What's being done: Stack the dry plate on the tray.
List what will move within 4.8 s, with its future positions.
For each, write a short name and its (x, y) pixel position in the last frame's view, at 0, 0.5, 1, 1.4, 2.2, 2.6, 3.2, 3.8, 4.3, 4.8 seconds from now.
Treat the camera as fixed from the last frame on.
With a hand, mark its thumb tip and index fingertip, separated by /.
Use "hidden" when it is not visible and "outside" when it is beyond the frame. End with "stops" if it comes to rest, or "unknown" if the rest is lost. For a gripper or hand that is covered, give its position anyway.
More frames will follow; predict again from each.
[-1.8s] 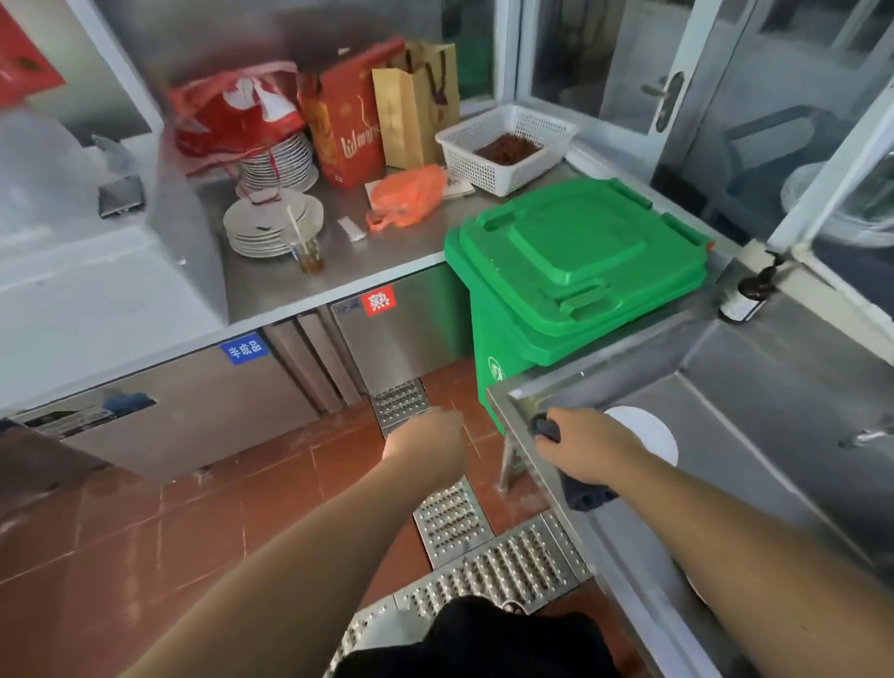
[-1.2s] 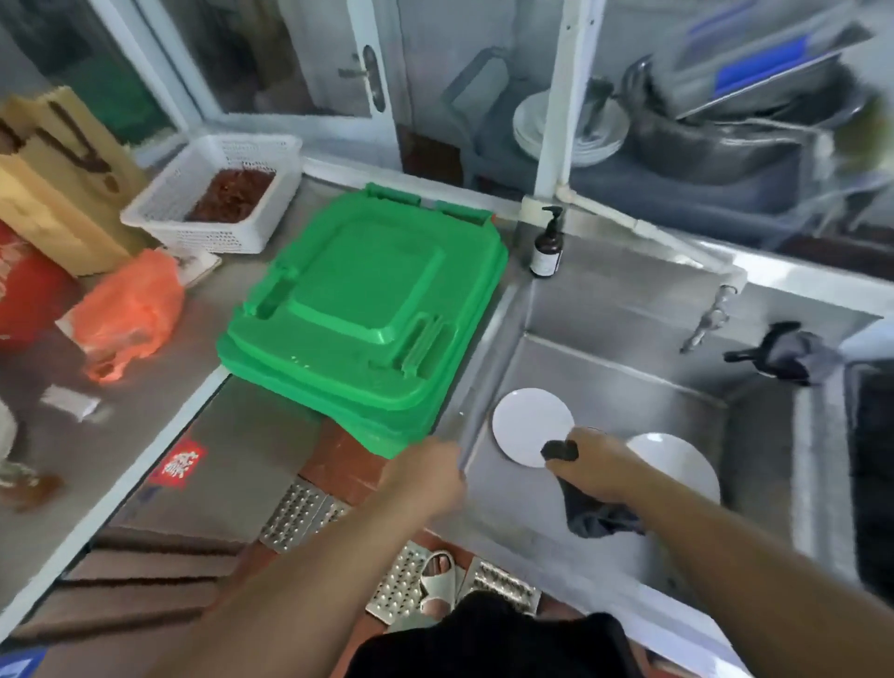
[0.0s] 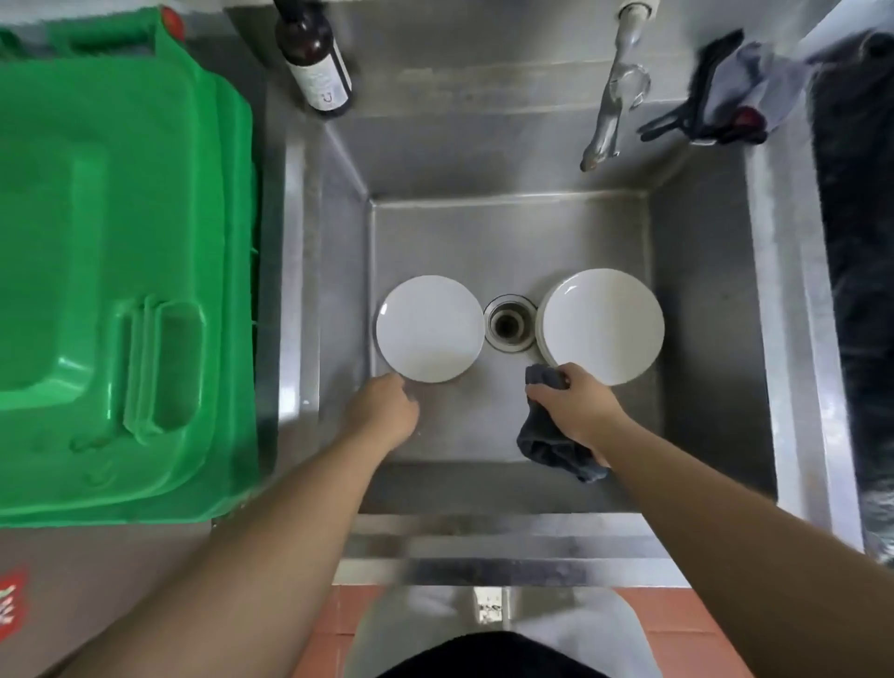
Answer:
white plate: (430, 328) (430, 328) (431, 325) (428, 319) (439, 326) (616, 284) hidden hidden hidden hidden
dark gray cloth: (553, 428) (511, 405) (512, 400) (520, 406) (616, 407) (815, 241) hidden hidden hidden hidden
left hand: (405, 392)/(402, 394) (394, 369)/(391, 374) (411, 370)/(408, 361) (410, 352)/(404, 336) (401, 363)/(369, 300) (526, 367)/(515, 279) unknown
right hand: (530, 387)/(545, 384) (499, 370)/(510, 373) (503, 364)/(511, 367) (511, 367)/(520, 368) (637, 338)/(594, 364) (832, 212)/(834, 71) unknown

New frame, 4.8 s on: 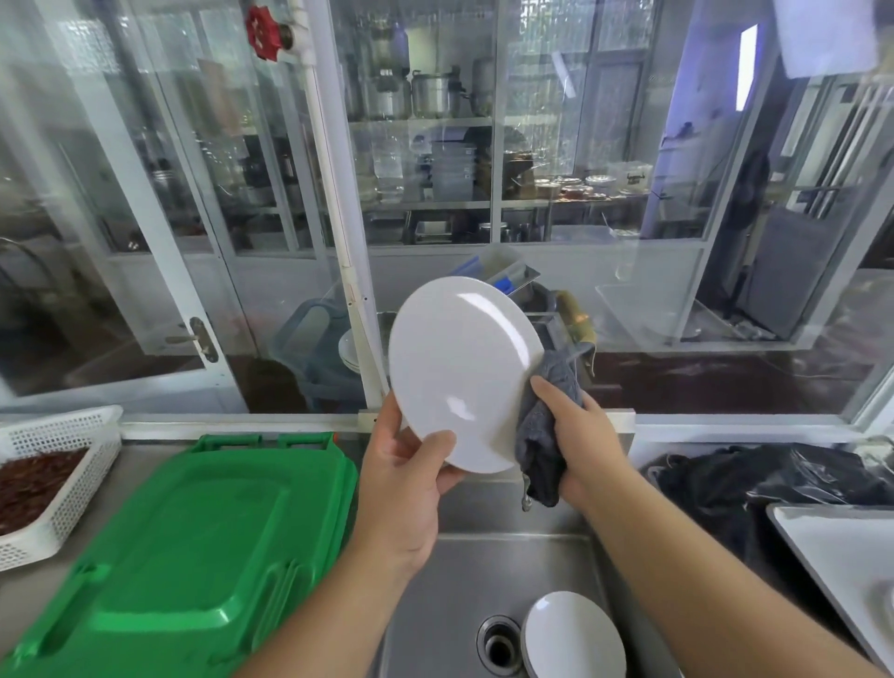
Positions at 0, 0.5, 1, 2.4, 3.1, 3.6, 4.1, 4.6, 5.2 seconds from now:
white plate: (467, 375) (494, 422) (483, 380) (483, 397) (502, 395) (485, 380) (530, 429) (497, 385) (511, 419)
dark gray cloth: (545, 424) (582, 416) (551, 440) (572, 420) (503, 408) (554, 355) (509, 360) (529, 429) (561, 467)
left hand: (457, 440)/(432, 380) (432, 387)/(444, 391) (448, 394)/(448, 376) (444, 405)/(452, 395) (473, 435)/(496, 413) (463, 422)/(478, 391) (495, 463)/(515, 441) (467, 430)/(472, 395) (453, 454)/(485, 408)
right hand: (530, 381)/(532, 384) (553, 380)/(557, 364) (541, 396)/(548, 401) (549, 389)/(558, 384) (491, 428)/(488, 403) (538, 355)/(544, 333) (496, 362)/(496, 338) (522, 386)/(524, 381) (549, 397)/(515, 410)

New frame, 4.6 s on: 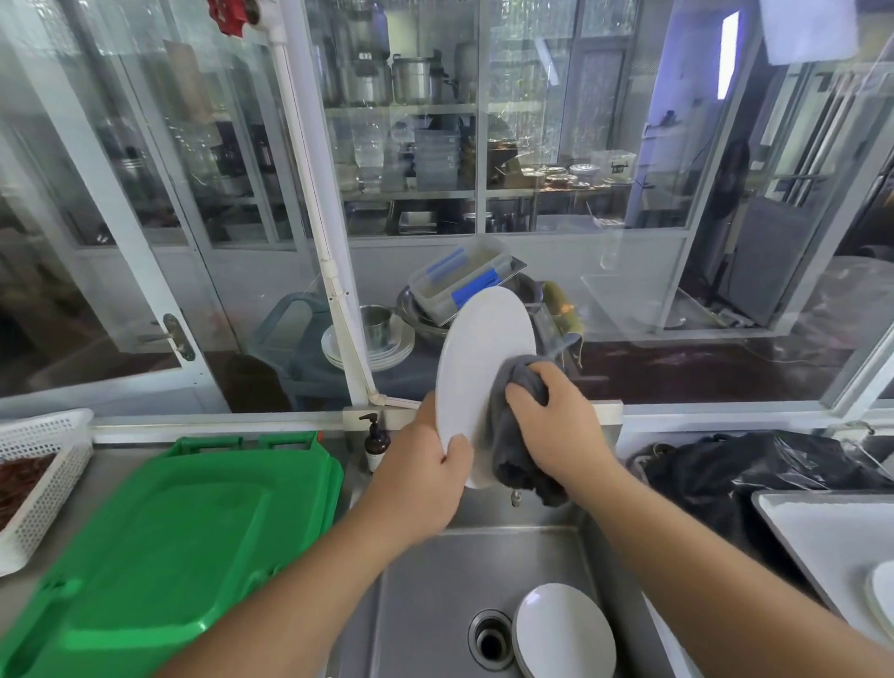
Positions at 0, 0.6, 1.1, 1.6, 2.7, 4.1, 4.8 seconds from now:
white plate: (485, 384) (500, 419) (515, 408) (487, 424) (485, 471) (485, 445) (482, 431)
dark gray cloth: (518, 429) (552, 469) (577, 479) (568, 501) (435, 359) (555, 416) (568, 433)
left hand: (454, 432)/(459, 395) (440, 457)/(472, 409) (435, 413)/(455, 415) (449, 430)/(451, 418) (469, 464)/(483, 443) (440, 411)/(465, 413) (440, 402)/(451, 395)
right hand: (511, 384)/(513, 379) (539, 396)/(504, 410) (578, 403)/(538, 408) (579, 408)/(539, 428) (446, 383)/(440, 365) (537, 360)/(536, 363) (551, 390)/(547, 390)

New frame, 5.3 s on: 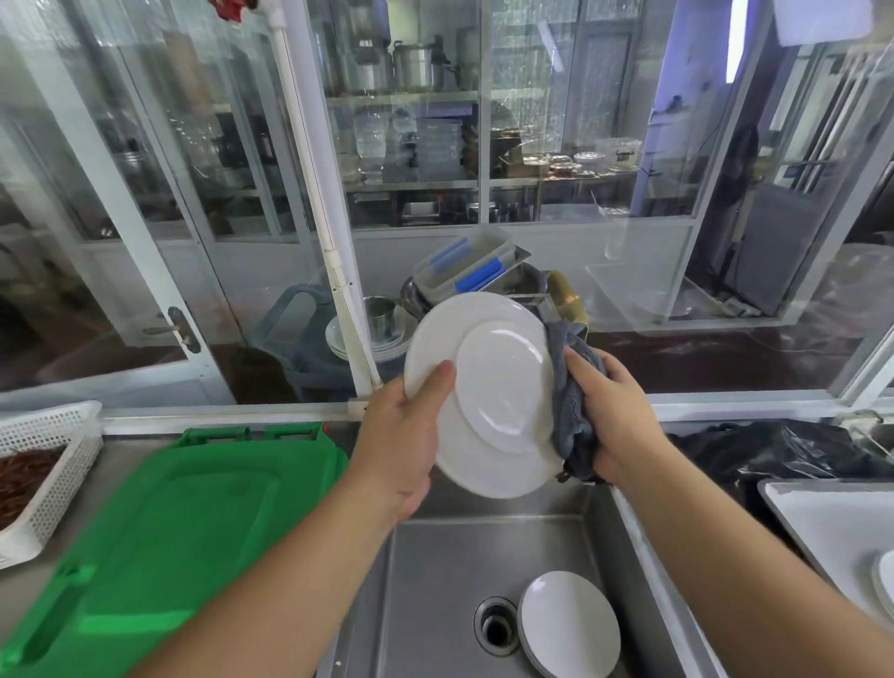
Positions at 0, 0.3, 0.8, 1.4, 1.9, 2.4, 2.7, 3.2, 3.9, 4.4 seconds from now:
white plate: (486, 394) (482, 381) (501, 410) (482, 390) (484, 403) (473, 417) (486, 416) (466, 410) (460, 415) (497, 386)
dark gray cloth: (573, 398) (552, 437) (586, 397) (544, 447) (561, 412) (506, 422) (519, 370) (506, 435) (548, 453) (544, 440)
left hand: (449, 370)/(463, 371) (463, 377)/(465, 361) (462, 371)/(475, 377) (482, 401)/(483, 376) (448, 384)/(471, 381) (469, 397)/(485, 401) (457, 398)/(471, 398) (443, 401)/(463, 406) (436, 407)/(458, 403) (491, 430)/(469, 469)
right hand: (562, 346)/(562, 349) (557, 382)/(551, 382) (568, 347)/(570, 349) (548, 394)/(537, 394) (564, 361)/(558, 363) (496, 416)/(491, 409) (506, 360)/(504, 338) (492, 425)/(478, 410) (541, 411)/(543, 426) (539, 384)/(523, 388)

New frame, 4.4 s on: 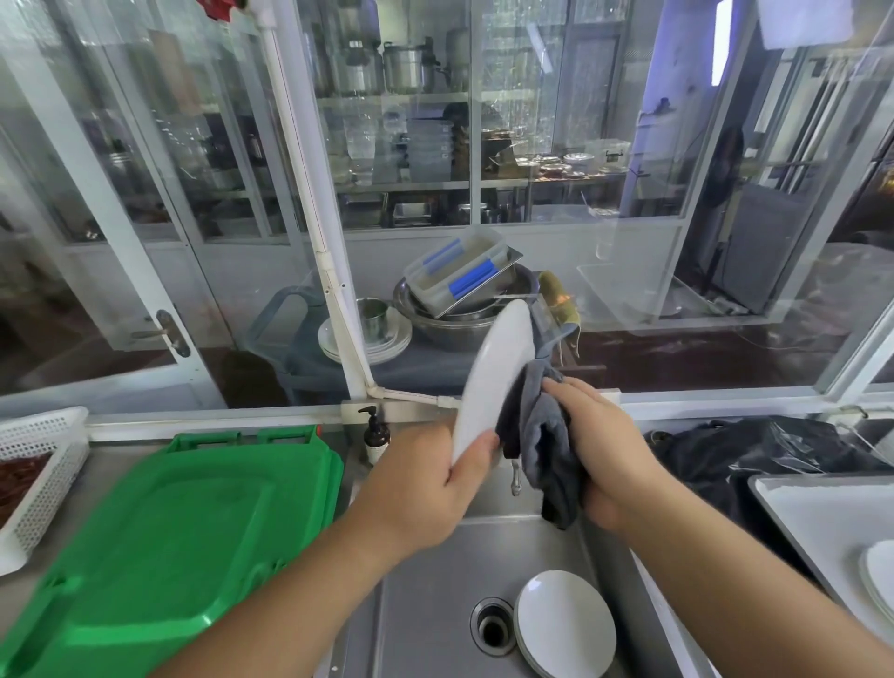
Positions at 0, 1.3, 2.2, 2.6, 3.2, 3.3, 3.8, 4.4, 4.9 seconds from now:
white plate: (494, 387) (499, 432) (595, 550) outside outside outside outside outside outside
dark gray cloth: (542, 440) (542, 522) (731, 667) outside hidden hidden outside outside outside
left hand: (489, 432)/(467, 471) (410, 426)/(429, 423) (503, 508)/(520, 503) (830, 675)/outside outside outside outside outside outside
right hand: (535, 384)/(520, 389) (586, 400)/(514, 397) (696, 582)/(687, 562) outside unknown

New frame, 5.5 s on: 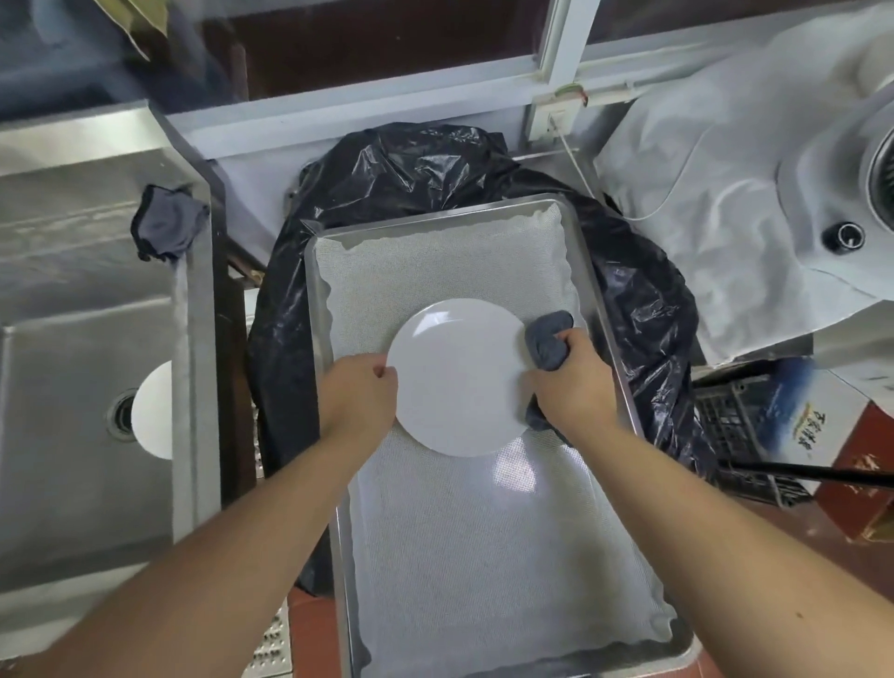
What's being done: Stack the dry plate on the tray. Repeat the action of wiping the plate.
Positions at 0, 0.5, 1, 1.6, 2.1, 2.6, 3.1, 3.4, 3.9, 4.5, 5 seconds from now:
dark gray cloth: (548, 358) (545, 356) (591, 371) (363, 486) outside outside outside outside (69, 477) (169, 442) (172, 433)
left hand: (381, 370)/(387, 394) (381, 367)/(389, 387) (386, 388)/(383, 385) (174, 589)/(163, 532) outside outside outside outside outside (104, 434)/(89, 443) (146, 418)/(145, 426)
right hand: (547, 374)/(548, 352) (544, 376)/(544, 350) (578, 380)/(590, 362) (320, 497)/(346, 458) outside outside outside outside (42, 471)/(89, 456) (148, 441)/(184, 430) (153, 432)/(186, 423)

